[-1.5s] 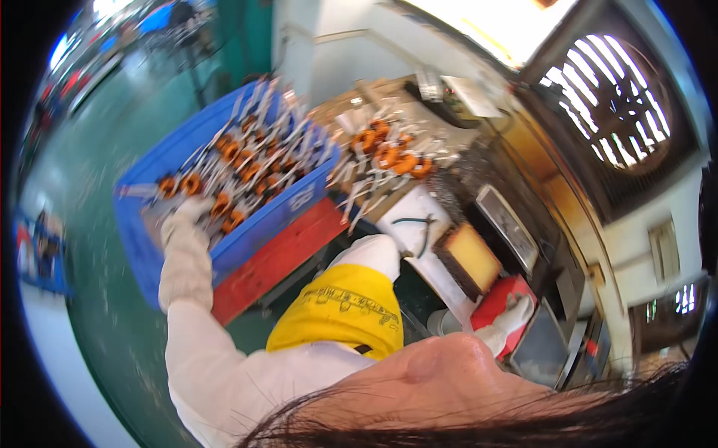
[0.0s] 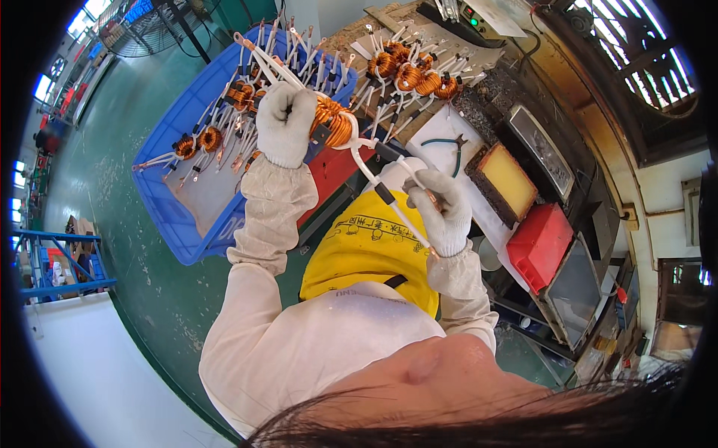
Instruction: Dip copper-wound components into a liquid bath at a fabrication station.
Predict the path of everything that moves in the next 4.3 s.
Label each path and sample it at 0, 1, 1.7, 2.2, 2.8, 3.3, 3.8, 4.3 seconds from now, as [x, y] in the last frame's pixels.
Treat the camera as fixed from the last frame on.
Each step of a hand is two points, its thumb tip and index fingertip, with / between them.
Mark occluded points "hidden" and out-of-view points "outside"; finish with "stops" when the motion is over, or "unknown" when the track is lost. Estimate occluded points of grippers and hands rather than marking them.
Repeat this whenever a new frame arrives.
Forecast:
copper-wound toroidal coil with white leads: [330, 121] [337, 121] [449, 184] [440, 190] [443, 191] [457, 190] [477, 203] [540, 216]
left hand: [306, 94]/[300, 112] [311, 91]/[312, 102] [339, 145]/[331, 123] [392, 173]/[398, 152] [393, 178]/[405, 154] [370, 145]/[394, 146] [344, 122]/[373, 129] [354, 142]/[362, 148]
right hand: [414, 197]/[419, 178] [388, 196]/[403, 159] [418, 186]/[435, 168] [417, 191]/[424, 186] [416, 201]/[418, 176] [438, 201]/[437, 180] [459, 218]/[459, 190] [527, 222]/[538, 207]

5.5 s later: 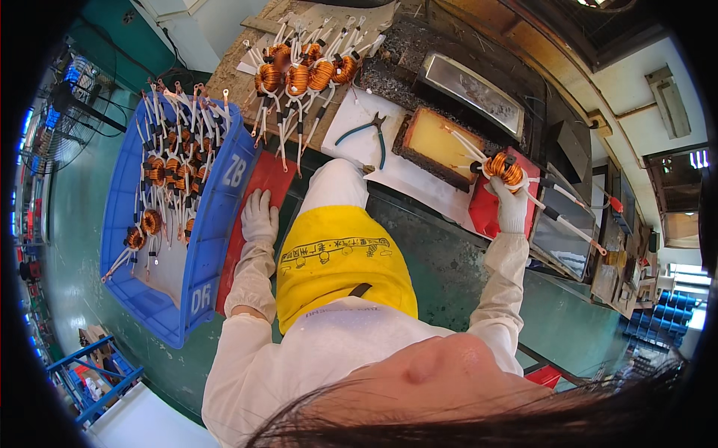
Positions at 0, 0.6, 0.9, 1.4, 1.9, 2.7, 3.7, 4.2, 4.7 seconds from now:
copper-wound toroidal coil with white leads: [505, 171] [530, 153] [530, 147] [527, 146] stops
right hand: [496, 177]/[508, 164] [525, 152]/[529, 148] [526, 147]/[530, 144] [524, 143]/[529, 143] stops

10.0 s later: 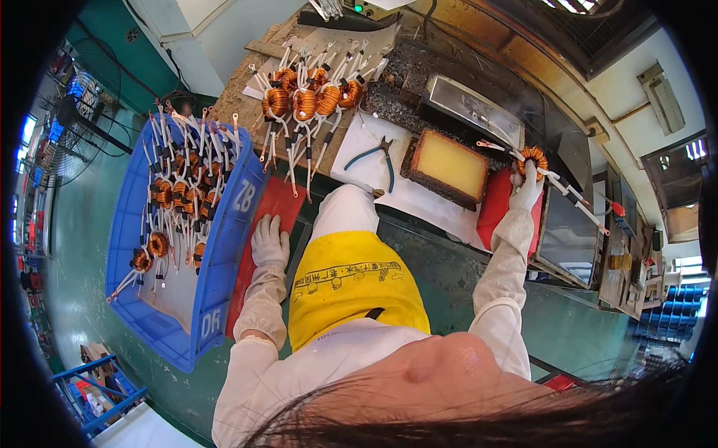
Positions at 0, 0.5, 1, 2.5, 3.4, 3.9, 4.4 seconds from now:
copper-wound toroidal coil with white leads: [531, 162] [539, 153] [533, 143] [531, 141] [536, 147] [538, 148] [541, 152]
right hand: [531, 162]/[533, 158] [532, 153]/[539, 152] [525, 142]/[534, 141] [523, 140]/[530, 140] [527, 143]/[534, 142] stops

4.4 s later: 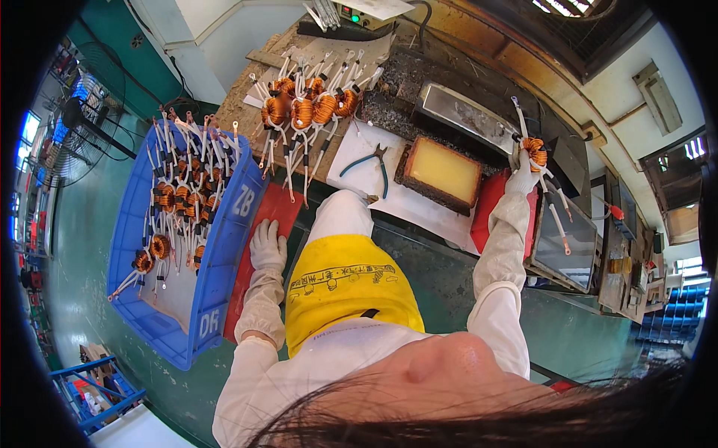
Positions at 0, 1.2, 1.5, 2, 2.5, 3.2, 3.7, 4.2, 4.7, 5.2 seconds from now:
copper-wound toroidal coil with white leads: [533, 155] [491, 212] [463, 211] [361, 125] [283, 105] [284, 94] stops
left hand: [281, 238]/[274, 222] [425, 244]/[428, 226] [448, 241]/[453, 218] [369, 154]/[366, 133] [292, 128]/[282, 122] [289, 115]/[273, 108] [294, 120]/[269, 106] [243, 172]/[249, 169] [180, 234]/[177, 232] [212, 269]/[205, 275]
right hand: [523, 148]/[530, 147] [504, 221]/[496, 202] [475, 217]/[465, 208] [436, 195]/[405, 191] [511, 196]/[510, 190] [512, 199]/[510, 195] [514, 200]/[512, 196] [519, 195]/[517, 190] stops

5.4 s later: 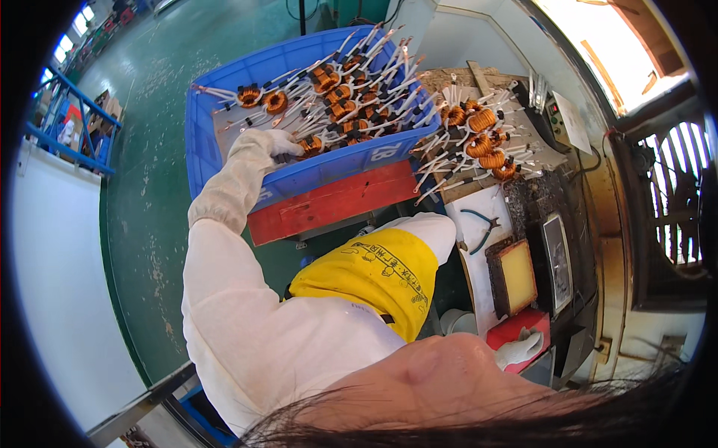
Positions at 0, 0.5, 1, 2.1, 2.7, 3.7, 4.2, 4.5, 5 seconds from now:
copper-wound toroidal coil with white leads: [309, 146] [311, 89] [435, 263] [482, 280] [482, 280] [492, 290] [489, 298] [491, 300] [539, 334]
left hand: [303, 156]/[294, 155] [300, 88]/[296, 94] [424, 252]/[424, 238] [451, 239]/[460, 227] [454, 244]/[465, 234] [463, 231]/[477, 237] [443, 190]/[452, 206] [437, 192]/[454, 214] [373, 188]/[371, 172]
right hand: [540, 335]/[540, 331] [533, 302]/[534, 297] [401, 258]/[436, 234] [460, 278]/[478, 265] [463, 278]/[478, 263] [475, 290]/[483, 275] [477, 300]/[482, 284] [477, 305]/[487, 292] [530, 334]/[534, 331]

